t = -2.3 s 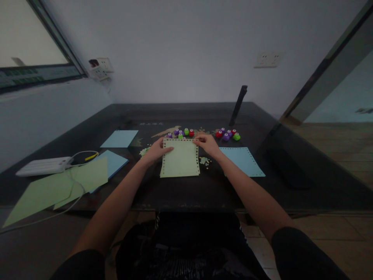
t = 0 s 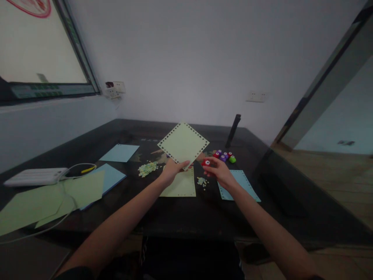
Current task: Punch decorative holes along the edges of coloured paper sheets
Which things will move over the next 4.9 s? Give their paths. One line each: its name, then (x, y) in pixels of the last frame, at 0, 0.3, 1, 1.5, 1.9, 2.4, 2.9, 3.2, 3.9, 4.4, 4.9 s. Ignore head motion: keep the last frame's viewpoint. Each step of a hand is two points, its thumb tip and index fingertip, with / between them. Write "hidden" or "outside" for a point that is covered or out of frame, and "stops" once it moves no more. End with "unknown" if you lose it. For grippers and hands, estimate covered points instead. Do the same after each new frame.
light green paper sheet with punched border: (184, 145) (194, 147) (195, 148) (198, 150) (197, 151) stops
left hand: (191, 162)/(189, 157) (202, 166)/(198, 157) (199, 167)/(196, 156) (202, 169)/(200, 160) (202, 170)/(200, 160) (202, 171)/(201, 161) (203, 171)/(202, 163) (203, 171)/(203, 164) (203, 172)/(202, 163) (203, 173)/(204, 169) (203, 173)/(203, 164)
right hand: (202, 167)/(203, 160) (210, 167)/(210, 161) (207, 169)/(209, 164) (205, 171)/(206, 169) stops

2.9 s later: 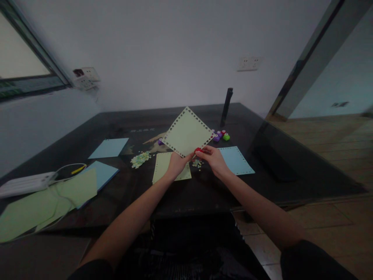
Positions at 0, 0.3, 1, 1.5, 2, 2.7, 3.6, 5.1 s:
right hand: (195, 152)/(197, 153) (195, 152)/(197, 152) (195, 153)/(198, 152) (196, 153)/(199, 152) (196, 154)/(198, 153) (198, 154)/(198, 151) (197, 154)/(197, 151) (206, 144)/(199, 153)

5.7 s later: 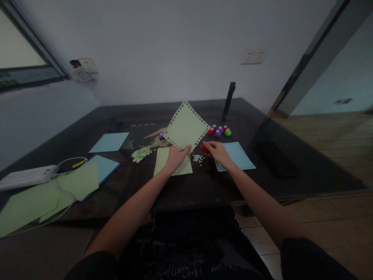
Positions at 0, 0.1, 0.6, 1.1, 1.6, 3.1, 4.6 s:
light green paper sheet with punched border: (186, 128) (187, 127) (187, 128) (185, 128) (183, 128) (186, 130) (203, 132)
red craft punch: (205, 149) (205, 147) (205, 148) (208, 146) (203, 145) (225, 131) hidden
left hand: (190, 146)/(190, 142) (190, 147)/(190, 143) (190, 147)/(190, 142) (190, 147)/(189, 140) (189, 146)/(190, 142) (190, 148)/(191, 150) (187, 142)/(185, 138)
right hand: (203, 141)/(202, 149) (201, 144)/(202, 149) (203, 142)/(206, 151) (207, 137)/(202, 146) (204, 140)/(199, 141) (223, 135)/(223, 130) (216, 137)/(219, 135)

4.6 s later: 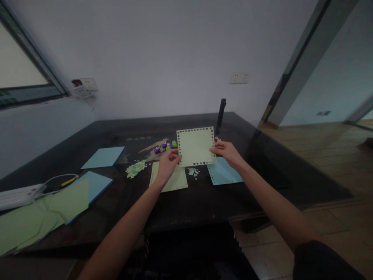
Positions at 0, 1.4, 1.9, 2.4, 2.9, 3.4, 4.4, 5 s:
light green paper sheet with punched border: (196, 146) (226, 168) stops
light green paper sheet with punched border: (170, 177) (170, 177) (170, 177) (170, 177) (170, 177) (170, 177) (168, 175) (167, 167)
left hand: (182, 156)/(180, 152) (212, 175)/(215, 173) (213, 175)/(215, 173) (212, 176)/(215, 172) (184, 162)/(187, 161) (162, 169)/(161, 160) (161, 169)/(161, 153) (157, 158)/(155, 151)
right hand: (209, 150)/(213, 149) (237, 168)/(237, 165) (238, 168)/(237, 163) (238, 169)/(238, 162) (225, 160)/(223, 159) (178, 166)/(180, 160) (180, 168)/(181, 160) (178, 163)/(179, 165)

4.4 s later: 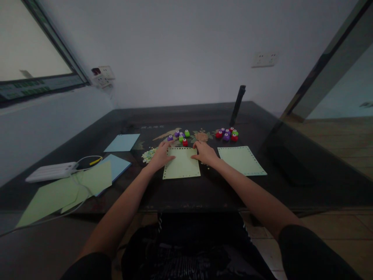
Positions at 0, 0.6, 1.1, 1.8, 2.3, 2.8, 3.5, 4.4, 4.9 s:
light green paper sheet with punched border: (182, 163) (182, 154) (186, 143) (196, 132) (218, 127) (217, 128) (217, 129) (220, 124) (224, 125)
purple craft punch: (181, 135) (181, 135) (181, 135) (181, 135) (181, 135) (181, 135) (181, 135) (189, 140) (203, 153)
left hand: (174, 156)/(174, 142) (171, 146)/(169, 139) (176, 149)/(177, 148) (175, 146)/(176, 151) (174, 143)/(175, 145) (178, 134)/(181, 131) (179, 137)/(182, 136) (194, 143)/(192, 138) (201, 150)/(203, 150)
right hand: (192, 157)/(194, 149) (191, 152)/(191, 153) (196, 144)/(195, 145) (201, 143)/(199, 140) (218, 140)/(217, 136) (216, 140)/(215, 136) (215, 141)/(213, 137) (215, 144)/(214, 138) (216, 143)/(217, 138)

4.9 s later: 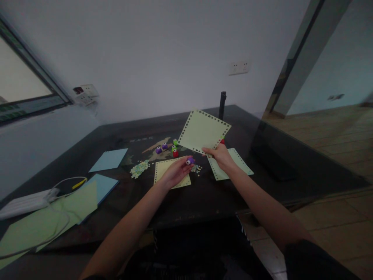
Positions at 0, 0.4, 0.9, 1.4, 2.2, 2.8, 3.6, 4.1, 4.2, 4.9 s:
light green paper sheet with punched border: (204, 133) (200, 135) (199, 136) (199, 136) (198, 137) (195, 139) stops
right hand: (202, 149)/(203, 145) (199, 153)/(199, 148) (199, 153)/(200, 148) (199, 153)/(200, 148) (199, 153)/(200, 149) (197, 156)/(198, 152) stops

